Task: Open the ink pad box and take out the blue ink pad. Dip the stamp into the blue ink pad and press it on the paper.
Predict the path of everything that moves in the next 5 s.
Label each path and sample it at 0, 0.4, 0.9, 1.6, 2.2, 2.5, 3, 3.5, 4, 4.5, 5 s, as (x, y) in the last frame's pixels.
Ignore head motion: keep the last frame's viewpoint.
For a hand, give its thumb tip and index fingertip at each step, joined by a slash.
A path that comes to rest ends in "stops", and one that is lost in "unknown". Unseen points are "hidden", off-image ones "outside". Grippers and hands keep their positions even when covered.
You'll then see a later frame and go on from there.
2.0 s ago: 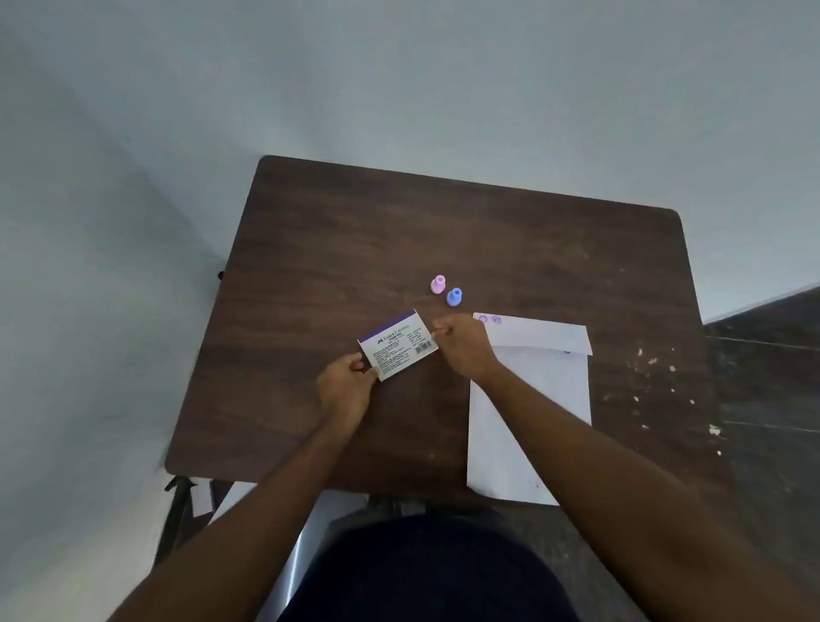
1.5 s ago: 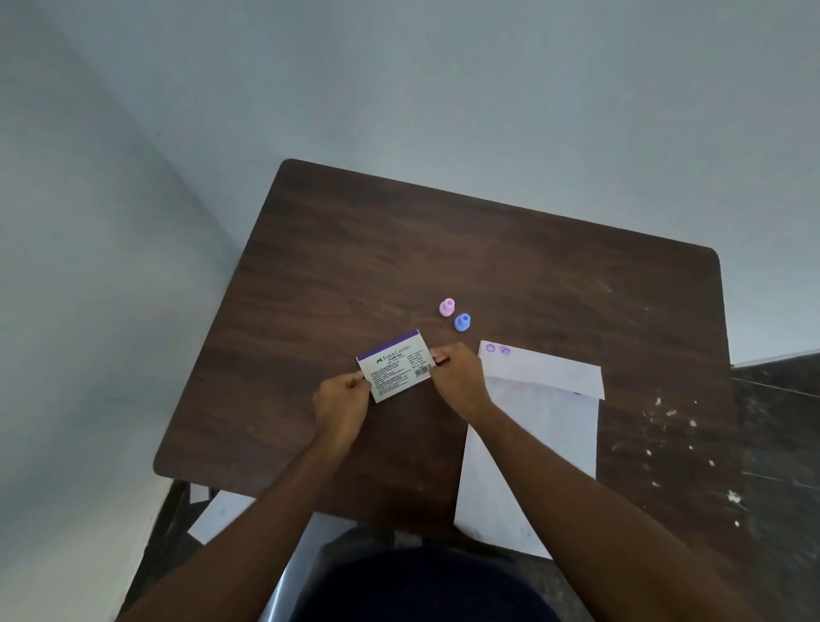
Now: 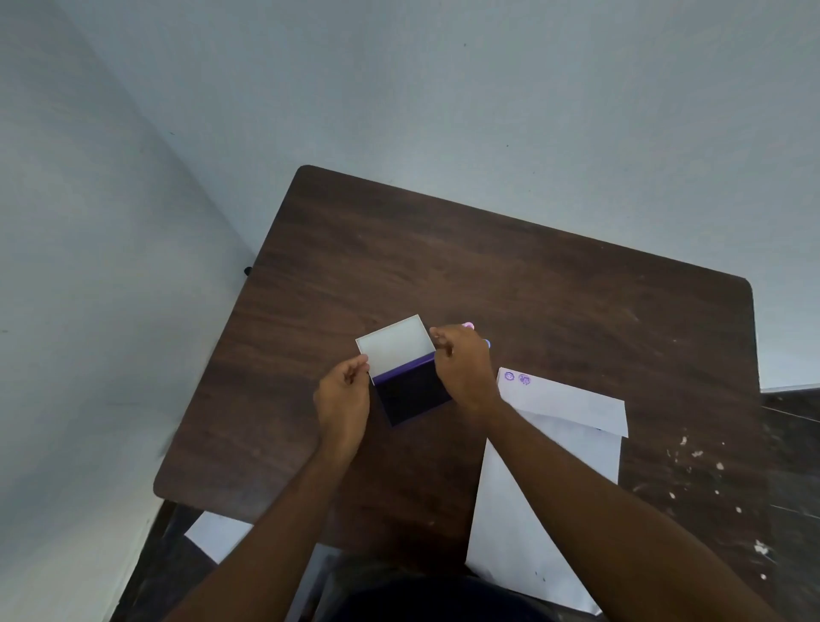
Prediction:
small blue stamp: (488, 344) (488, 344) (484, 346) (503, 364) (512, 360) (518, 360) (518, 358) (521, 353) (518, 350) (495, 356) (484, 357)
round blue stamp cap: hidden hidden hidden (490, 363) (486, 356) (472, 364) (466, 364) (470, 368) (474, 372) hidden hidden
left hand: (363, 367)/(361, 357) (409, 351)/(408, 348) (448, 355)/(447, 352) (504, 366)/(496, 347) (496, 362)/(483, 349) (483, 371)/(472, 351) (468, 368)/(461, 355) (474, 366)/(461, 353) (482, 367)/(468, 350) (502, 371)/(482, 346) (489, 372)/(470, 349)
right hand: (440, 345)/(433, 334) (492, 336)/(491, 336) (481, 342)/(486, 344) (511, 365)/(497, 356) (523, 361)/(511, 354) (526, 359)/(513, 356) (526, 354)/(510, 352) (533, 348)/(511, 349) (528, 347)/(504, 351) (506, 347)/(480, 351) (490, 349)/(467, 352)

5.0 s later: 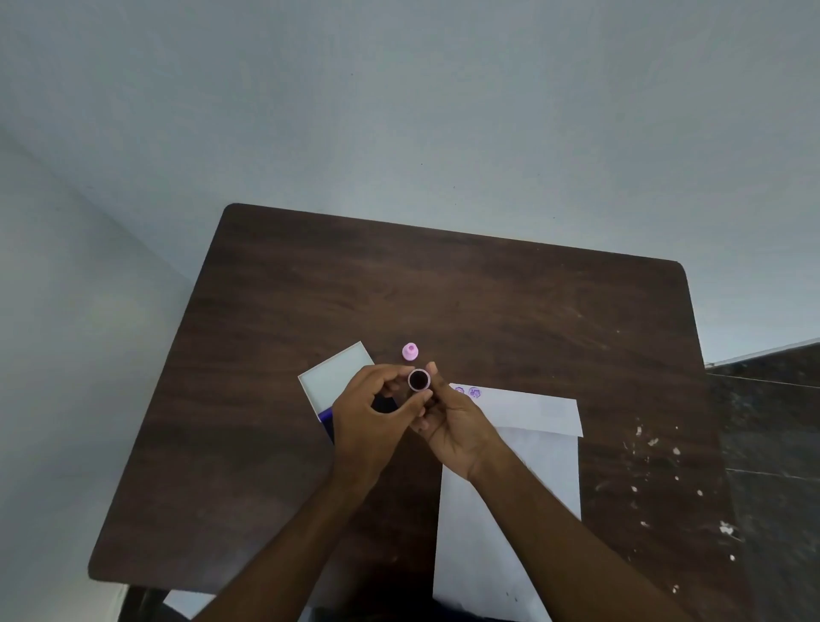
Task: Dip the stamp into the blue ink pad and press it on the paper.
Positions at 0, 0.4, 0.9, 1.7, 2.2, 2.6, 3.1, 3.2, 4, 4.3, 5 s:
small blue stamp: (419, 380) (398, 384) (387, 384) (364, 406) (378, 407) (359, 415) (360, 418) (360, 418) (358, 418) (371, 407) (449, 398)
left hand: (424, 395)/(404, 373) (412, 397)/(392, 372) (399, 397)/(378, 374) (368, 426)/(350, 392) (345, 449)/(320, 411) (365, 459)/(324, 407) (362, 454)/(329, 407) (362, 453)/(329, 408) (361, 446)/(330, 406) (371, 454)/(333, 398) (454, 415)/(438, 385)
right hand: (424, 370)/(404, 375) (407, 376)/(388, 379) (396, 386)/(379, 379) (372, 404)/(355, 398) (383, 405)/(386, 395) (351, 447)/(363, 412) (351, 438)/(361, 410) (351, 437)/(360, 408) (351, 435)/(359, 406) (370, 403)/(376, 399) (457, 400)/(438, 391)

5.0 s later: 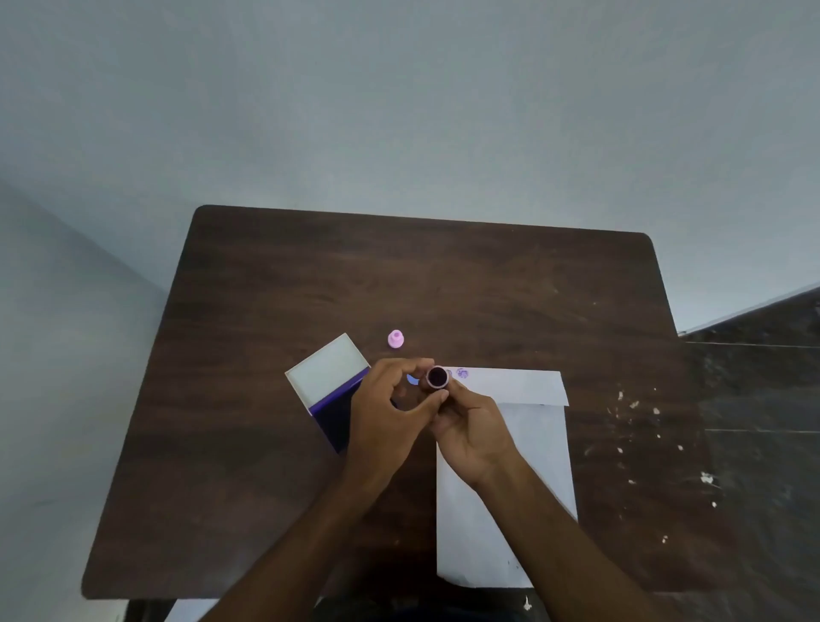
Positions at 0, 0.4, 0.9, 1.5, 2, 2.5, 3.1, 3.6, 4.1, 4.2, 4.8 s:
small blue stamp: (437, 377) (471, 372) (491, 369) (481, 375) (477, 377) (475, 377) (476, 375) (477, 374) (477, 374) (477, 374) (501, 384)
left hand: (442, 392)/(425, 365) (478, 383)/(471, 361) (475, 380)/(459, 358) (475, 384)/(456, 361) (472, 382)/(455, 366) (472, 382)/(454, 365) (471, 381)/(457, 364) (472, 381)/(459, 367) (472, 381)/(459, 367) (471, 380)/(458, 366) (479, 383)/(460, 355)
right hand: (445, 379)/(425, 372) (477, 375)/(460, 365) (499, 366)/(490, 363) (470, 378)/(484, 374) (469, 381)/(479, 379) (468, 382)/(477, 379) (464, 378)/(478, 378) (465, 372)/(479, 374) (464, 371)/(479, 373) (464, 370)/(478, 373) (495, 379)/(500, 382)

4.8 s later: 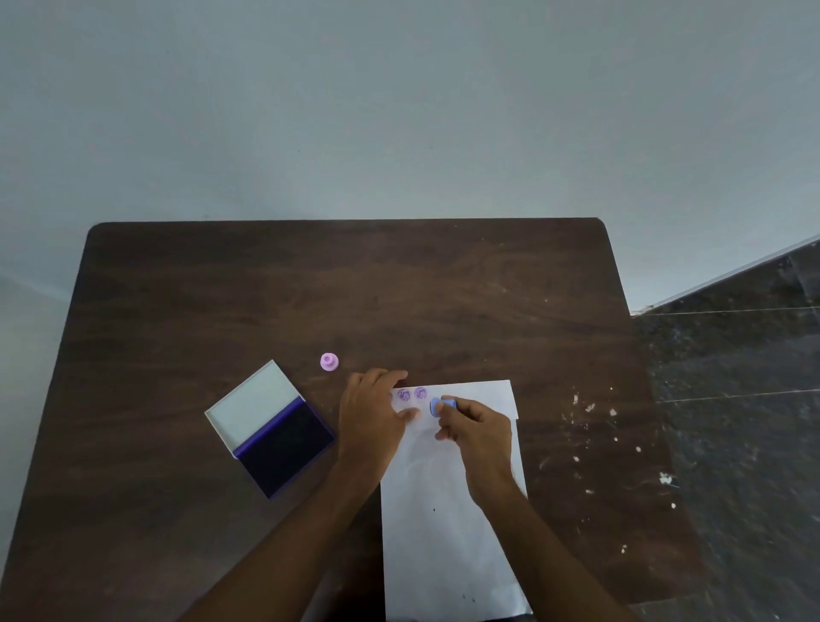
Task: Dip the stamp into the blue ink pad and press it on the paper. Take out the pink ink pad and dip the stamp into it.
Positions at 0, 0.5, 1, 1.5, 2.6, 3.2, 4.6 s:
small blue stamp: (442, 405) (394, 408) (391, 400) (399, 399) (396, 399) (392, 397) (355, 372)
round blue stamp cap: (347, 399) (347, 399) (351, 401) (354, 403) (377, 401) (382, 400) hidden
left hand: (421, 404)/(400, 373) (357, 427)/(337, 409) (354, 416)/(335, 406) (355, 411)/(340, 399) (376, 415)/(362, 387) (378, 416)/(368, 384) (322, 405)/(312, 386)
right hand: (435, 401)/(441, 403) (407, 409)/(397, 405) (396, 409)/(383, 406) (403, 409)/(389, 406) (402, 404)/(388, 401) (400, 395)/(388, 395) (349, 372)/(360, 363)

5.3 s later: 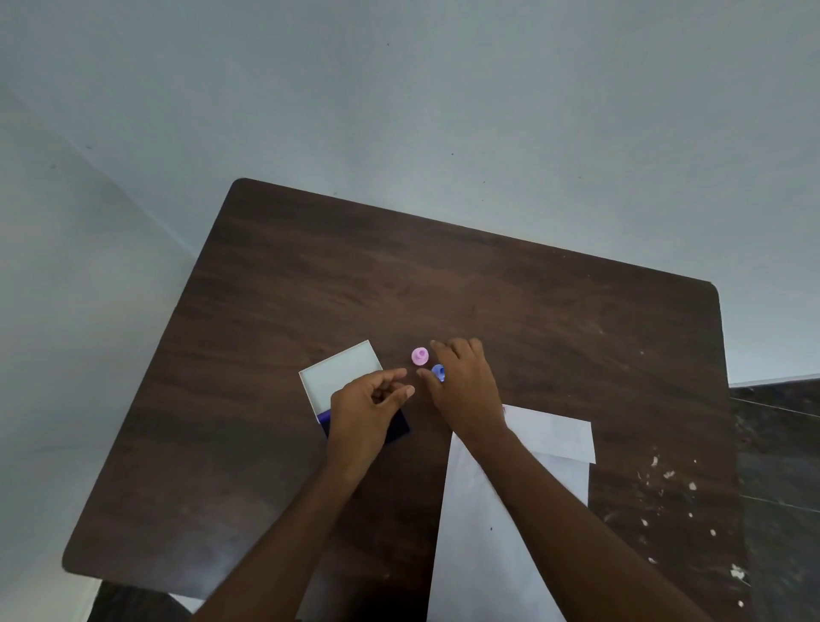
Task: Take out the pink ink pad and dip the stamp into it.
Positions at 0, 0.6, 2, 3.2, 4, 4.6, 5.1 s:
small pink stamp: (420, 355) (424, 356) (469, 390) (479, 379) stops
round pink stamp cap: hidden (414, 357) (461, 389) (435, 391) (417, 382) stops
left hand: (408, 387)/(400, 370) (405, 372)/(390, 344) (472, 400)/(441, 370) (445, 401)/(440, 374) (421, 386)/(406, 367) (425, 387)/(412, 373) (469, 388)/(451, 356)
right hand: (421, 367)/(435, 347) (434, 353)/(438, 341) (486, 390)/(466, 376) (492, 386)/(473, 372) stops

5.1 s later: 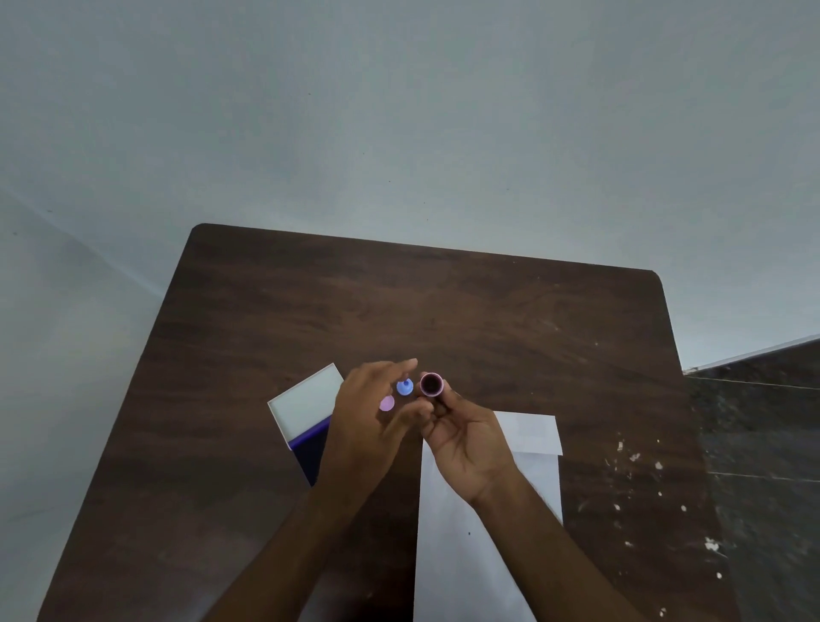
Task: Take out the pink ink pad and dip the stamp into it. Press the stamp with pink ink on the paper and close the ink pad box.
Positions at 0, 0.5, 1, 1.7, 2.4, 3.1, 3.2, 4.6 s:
small pink stamp: (432, 385) (406, 395) (359, 417) (337, 443) (337, 442) (336, 444) (335, 445) (491, 425)
left hand: (420, 395)/(404, 367) (402, 416)/(373, 388) (341, 459)/(306, 411) (334, 470)/(307, 426) (329, 456)/(309, 424) (330, 460)/(309, 426) (330, 461)/(309, 425) (469, 447)/(449, 412)
right hand: (439, 388)/(420, 380) (418, 398)/(398, 391) (360, 416)/(361, 410) (329, 451)/(343, 431) (327, 450)/(346, 433) (327, 463)/(338, 430) (326, 463)/(337, 430) (501, 429)/(482, 423)

